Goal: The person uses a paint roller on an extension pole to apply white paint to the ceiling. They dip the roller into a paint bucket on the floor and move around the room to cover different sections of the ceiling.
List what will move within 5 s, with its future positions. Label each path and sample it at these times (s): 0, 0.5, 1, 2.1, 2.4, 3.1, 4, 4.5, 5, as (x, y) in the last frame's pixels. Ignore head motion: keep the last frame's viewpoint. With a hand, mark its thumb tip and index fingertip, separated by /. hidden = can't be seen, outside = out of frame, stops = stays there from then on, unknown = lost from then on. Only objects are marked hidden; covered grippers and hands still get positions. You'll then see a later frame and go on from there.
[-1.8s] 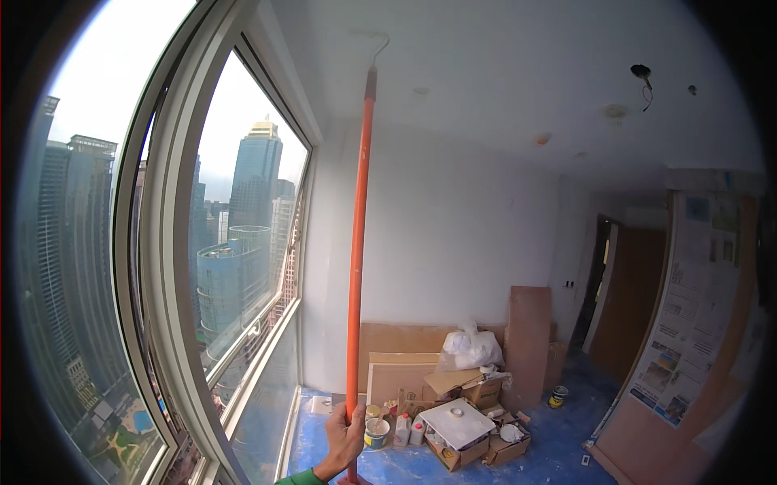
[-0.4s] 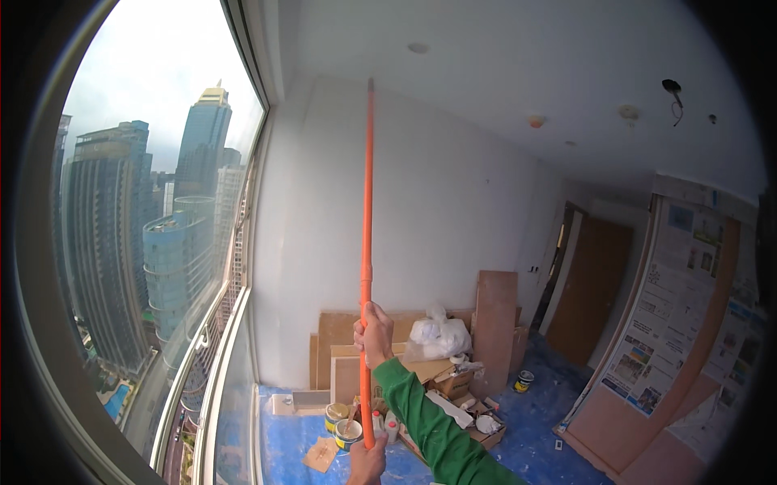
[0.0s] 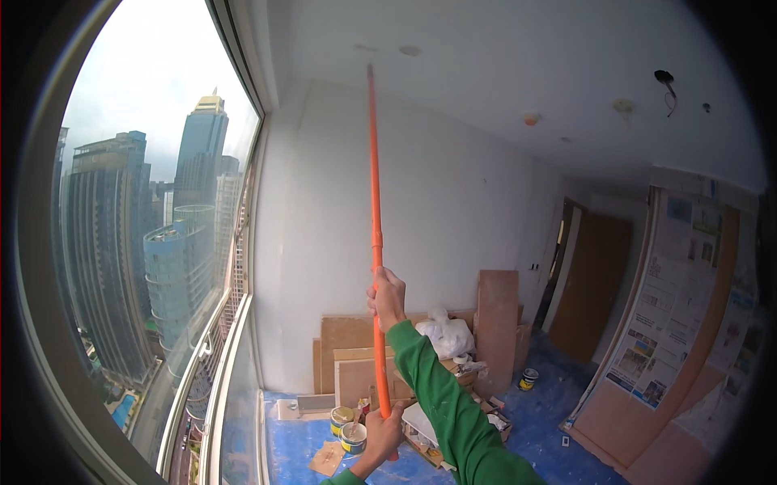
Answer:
paint roller on orange extension pole: (376, 236) (401, 254) (476, 276) (620, 295) (605, 298) (390, 307) (331, 251) (340, 290) (355, 306)
left hand: (399, 403)/(400, 422) (424, 438)/(419, 442) (430, 452)/(428, 447) (628, 136)/(615, 156) (625, 158)/(610, 178) (383, 191)/(382, 202) (354, 165)/(335, 167) (370, 184)/(353, 195) (384, 232)/(373, 247)
right hand: (381, 268)/(370, 269) (414, 312)/(400, 307) (488, 375)/(470, 367) outside/(531, 481) outside/(517, 484) outside (340, 455)/(332, 459) outside outside

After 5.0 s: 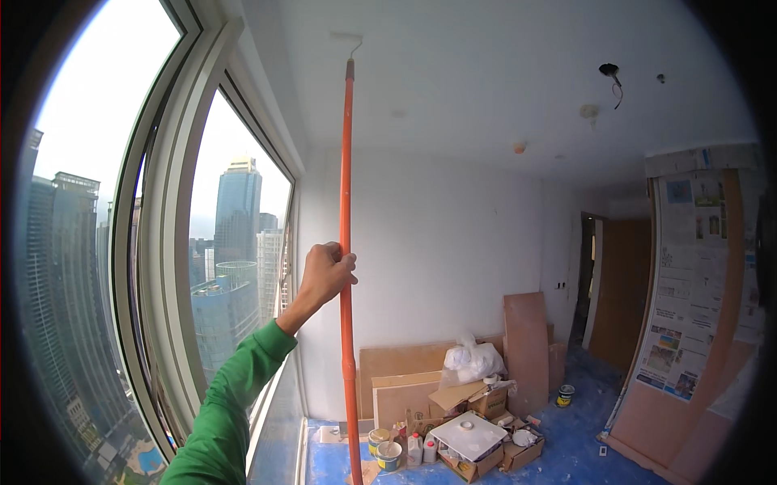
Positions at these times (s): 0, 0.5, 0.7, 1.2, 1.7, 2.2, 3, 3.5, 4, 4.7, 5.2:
paint roller on orange extension pole: (346, 297) (354, 266) (357, 267) (380, 336) (381, 351) (346, 298) (326, 276) (322, 291) (324, 297) (414, 382) outside
left hand: (351, 255)/(349, 264) (362, 275)/(360, 281) (370, 294)/(368, 294) (399, 358)/(399, 355) (390, 355)/(391, 355) (349, 265)/(348, 266) (334, 243)/(330, 248) (332, 259)/(329, 265) (341, 295)/(340, 300) (430, 388)/(431, 387) outside
right hand: outside outside outside outside outside (358, 442)/(360, 454) (323, 426)/(329, 438) (327, 469)/(334, 478) outside outside unknown

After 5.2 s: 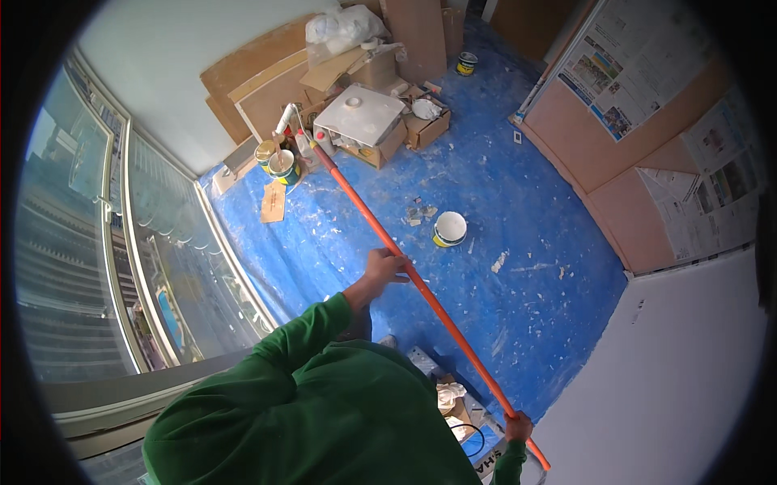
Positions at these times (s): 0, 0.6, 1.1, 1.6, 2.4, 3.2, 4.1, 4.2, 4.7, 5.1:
paint roller on orange extension pole: (410, 273) (497, 292) (514, 293) (541, 294) (533, 287) (532, 292) (523, 293) (519, 294) (511, 229) (449, 67)
left hand: (404, 256)/(404, 257) (496, 284)/(493, 287) (507, 287)/(504, 287) (528, 279)/(523, 285) (524, 272)/(519, 280) (524, 277)/(516, 286) (522, 286)/(512, 294) (517, 286)/(510, 293) (546, 273)/(540, 279) (525, 127)/(515, 127)
right hand: (502, 414)/(511, 418) (559, 440)/(565, 439) (559, 363)/(565, 361) (585, 337)/(587, 330) (582, 335)/(584, 328) (580, 344)/(582, 338) (567, 366)/(570, 360) (570, 378)/(571, 372) (576, 380)/(575, 377) (539, 326)/(543, 327)

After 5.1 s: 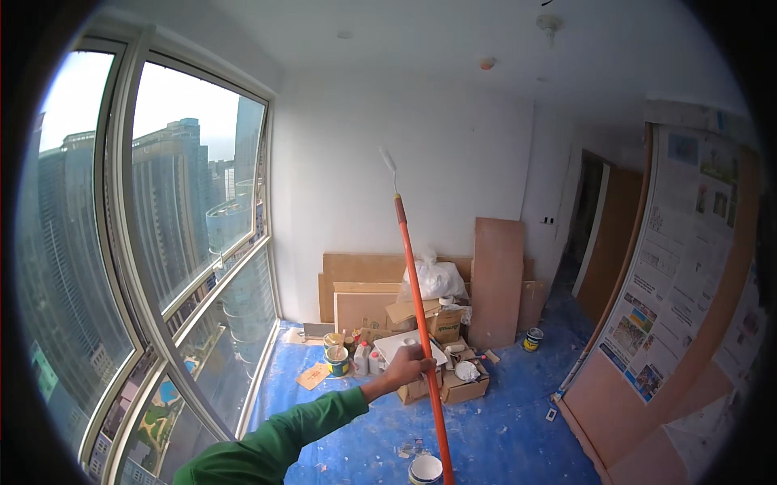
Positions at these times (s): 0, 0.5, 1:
paint roller on orange extension pole: (420, 318) (378, 219) (350, 179)
left hand: (435, 362)/(433, 363) (370, 175)/(376, 177) (350, 123)/(351, 126)
right hand: outside (399, 479)/outside (362, 417)/(359, 413)

